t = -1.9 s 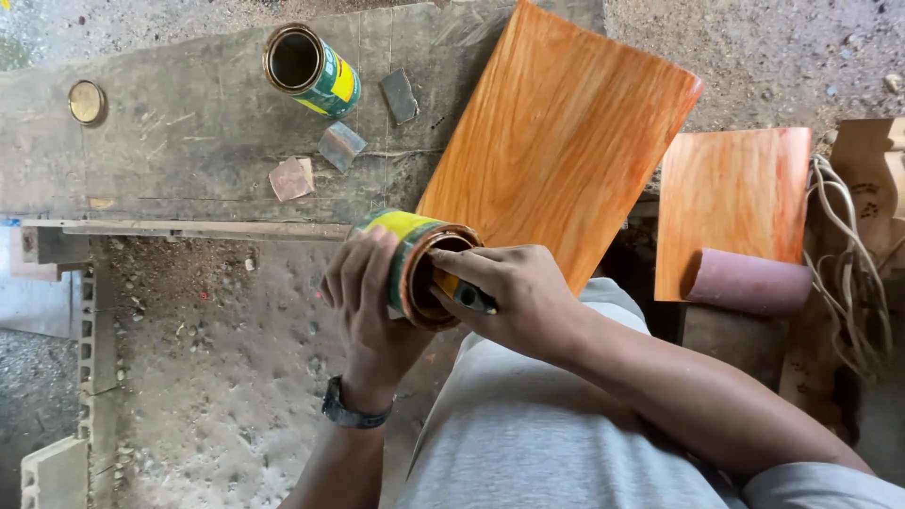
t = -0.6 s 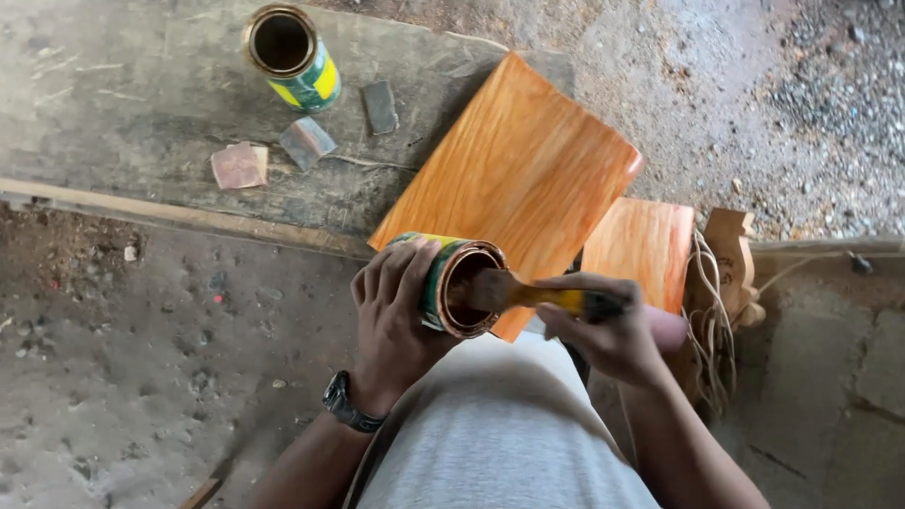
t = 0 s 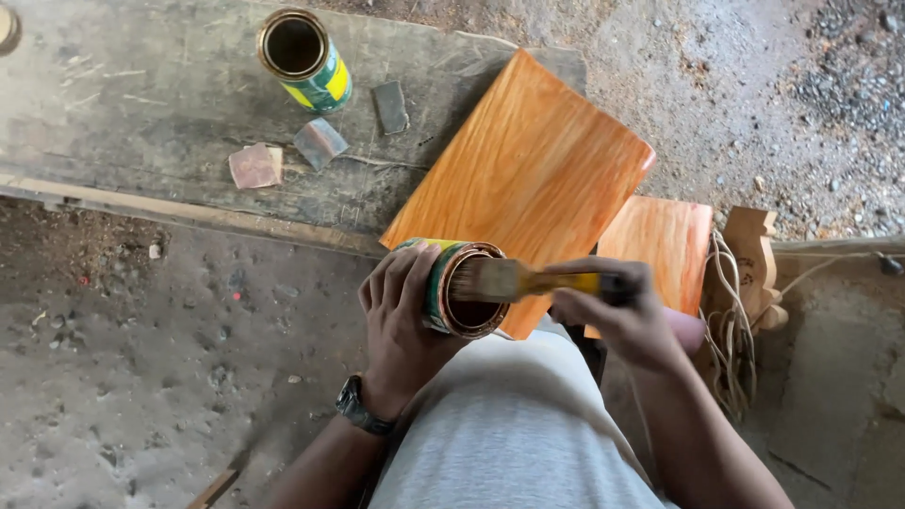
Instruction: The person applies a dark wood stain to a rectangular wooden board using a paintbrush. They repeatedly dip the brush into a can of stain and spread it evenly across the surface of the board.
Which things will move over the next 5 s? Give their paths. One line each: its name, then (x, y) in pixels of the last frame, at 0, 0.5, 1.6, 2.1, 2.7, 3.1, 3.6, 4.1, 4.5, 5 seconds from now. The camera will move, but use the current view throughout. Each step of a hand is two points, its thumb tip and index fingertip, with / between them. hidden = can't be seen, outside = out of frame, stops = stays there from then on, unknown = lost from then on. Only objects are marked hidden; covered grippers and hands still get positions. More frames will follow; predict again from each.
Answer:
open green and yellow can of brown stain: (461, 288) (485, 282) (538, 261) (529, 270) (478, 342) (462, 360) (473, 358) (479, 331) (527, 291) (573, 268)
paintbrush with yellow and black handle: (544, 281) (614, 279) (682, 274) (777, 233) (604, 300) (515, 317) (489, 351) (566, 308) (622, 281) (674, 237)
left hand: (490, 314)/(437, 249) (509, 313)/(467, 239) (564, 289)/(522, 231) (566, 300)/(505, 234) (481, 382)/(488, 307) (463, 395)/(472, 322) (478, 396)/(482, 318) (480, 378)/(477, 287) (530, 341)/(517, 247) (571, 313)/(567, 227)
right hand: (553, 291)/(546, 270) (648, 288)/(624, 269) (684, 287)/(687, 264) (829, 245)/(791, 227) (653, 306)/(626, 280) (528, 336)/(519, 305) (495, 363)/(483, 343) (600, 281)/(590, 283) (649, 257)/(629, 273) (669, 240)/(657, 232)

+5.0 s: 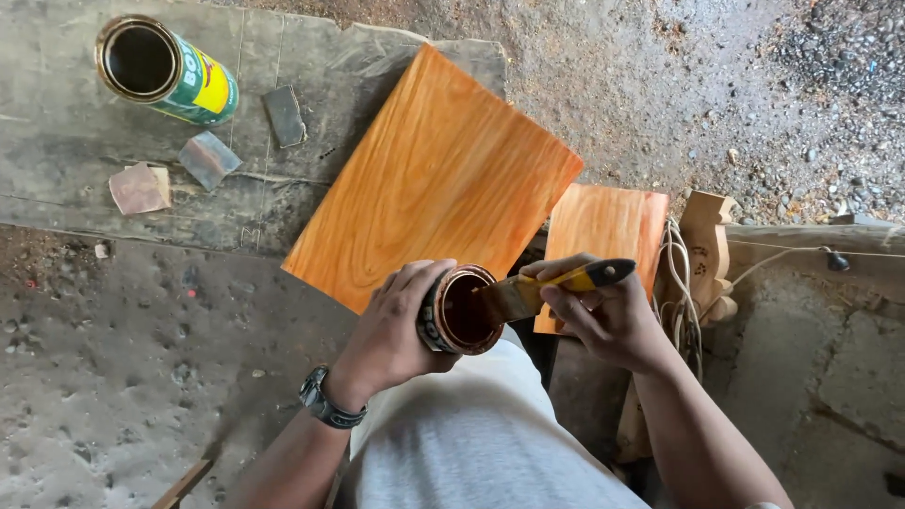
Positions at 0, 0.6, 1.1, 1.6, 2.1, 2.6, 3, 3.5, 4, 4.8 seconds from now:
open green and yellow can of brown stain: (461, 310) (482, 304) (438, 309) (426, 297) (430, 298) (433, 293) (431, 293) (437, 291) (442, 294) (482, 303)
paintbrush with yellow and black handle: (552, 287) (625, 246) (636, 223) (567, 240) (601, 196) (584, 235) (560, 236) (617, 180) (637, 215) (556, 261)
left hand: (456, 359)/(457, 263) (483, 347)/(474, 256) (453, 345)/(417, 267) (445, 333)/(404, 259) (450, 336)/(410, 260) (452, 330)/(413, 254) (450, 328)/(411, 254) (455, 329)/(415, 253) (461, 329)/(422, 254) (483, 340)/(465, 262)
right hand: (545, 291)/(537, 279) (644, 231)/(622, 227) (618, 224)/(623, 207) (562, 246)/(561, 227) (582, 200)/(586, 186) (568, 233)/(569, 215) (564, 246)/(554, 221) (600, 186)/(605, 175) (617, 217)/(627, 208) (537, 269)/(546, 266)

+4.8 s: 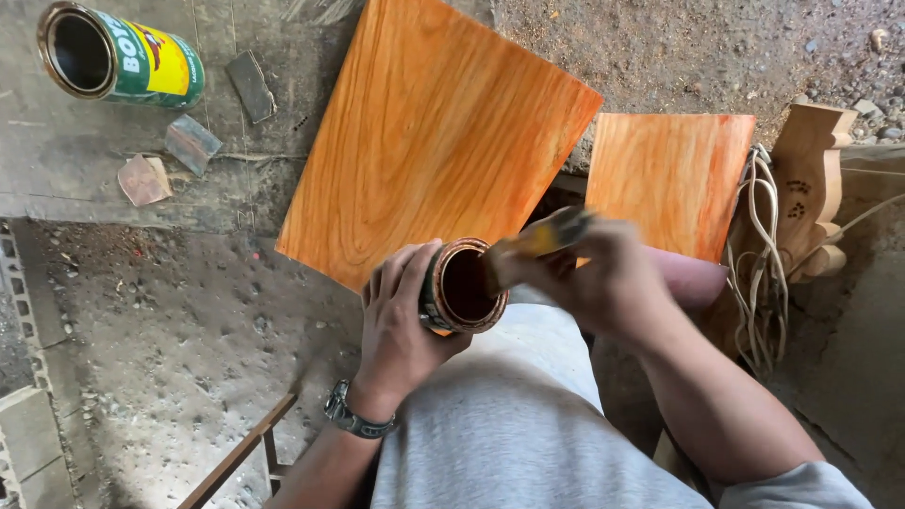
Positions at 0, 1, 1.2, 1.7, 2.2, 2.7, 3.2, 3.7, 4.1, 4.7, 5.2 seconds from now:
open green and yellow can of brown stain: (464, 287) (439, 284) (432, 283) (430, 286) (434, 284) (442, 283) (461, 289) (451, 281) (442, 283) stops
paintbrush with yellow and black handle: (534, 243) (582, 174) (558, 230) (626, 179) (623, 161) (667, 188) (477, 278) (655, 159) (628, 155) (637, 147) (659, 125)
left hand: (469, 327)/(439, 243) (461, 322)/(407, 241) (452, 320)/(400, 240) (449, 321)/(398, 242) (453, 320)/(402, 242) (463, 322)/(414, 242) (472, 323)/(459, 244) (465, 316)/(423, 241) (460, 317)/(415, 240) stops
right hand: (510, 255)/(523, 250) (582, 179)/(580, 163) (555, 236)/(556, 218) (612, 185)/(617, 171) (613, 165)/(613, 155) (648, 193)/(658, 183) (495, 282)/(494, 275) (653, 160)/(661, 146) (631, 154)/(634, 145) (636, 144)/(639, 132) (655, 127)/(659, 114)

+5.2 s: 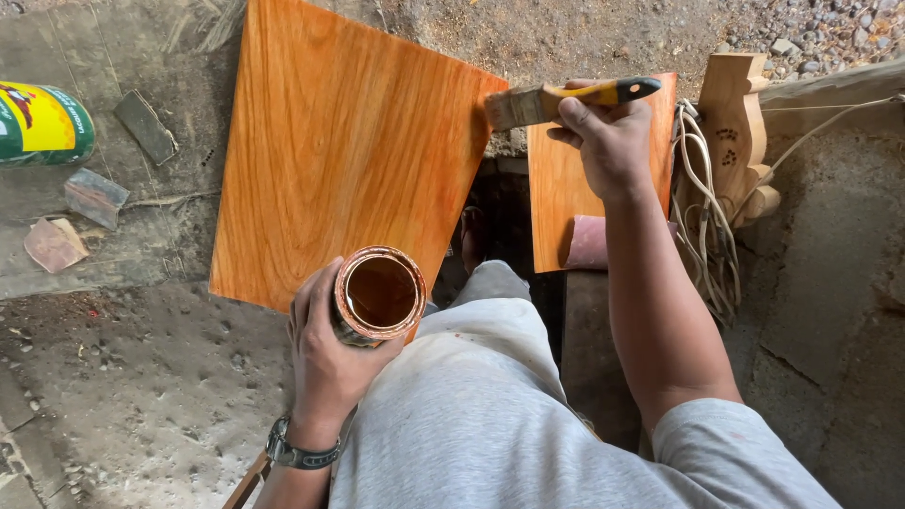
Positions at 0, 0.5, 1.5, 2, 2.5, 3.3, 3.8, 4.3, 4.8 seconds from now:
paintbrush with yellow and black handle: (568, 99) (578, 92) (558, 98) (547, 144) (540, 158) (550, 92) (582, 81) (555, 100) (523, 163)
right hand: (565, 102)/(567, 89) (581, 90)/(579, 79) (556, 100)/(558, 87) (548, 140)/(550, 126) (545, 156)/(544, 144) (545, 92)/(546, 83) (583, 79)/(583, 66) (560, 95)/(562, 85) (522, 162)/(520, 147)

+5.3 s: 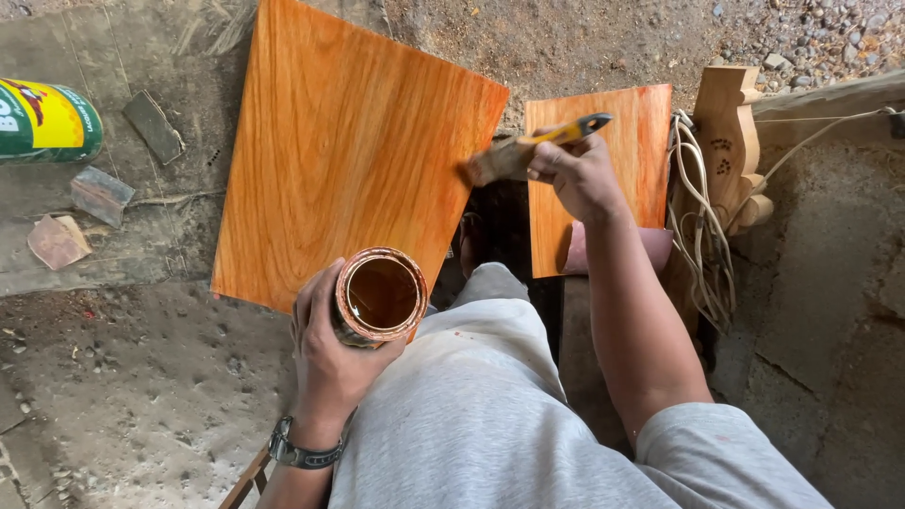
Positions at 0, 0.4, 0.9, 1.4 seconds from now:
paintbrush with yellow and black handle: (533, 148) (561, 103) (504, 92) (559, 60)
right hand: (539, 142)/(537, 131) (564, 101)/(565, 90) (502, 89)/(505, 84) (553, 55)/(555, 51)

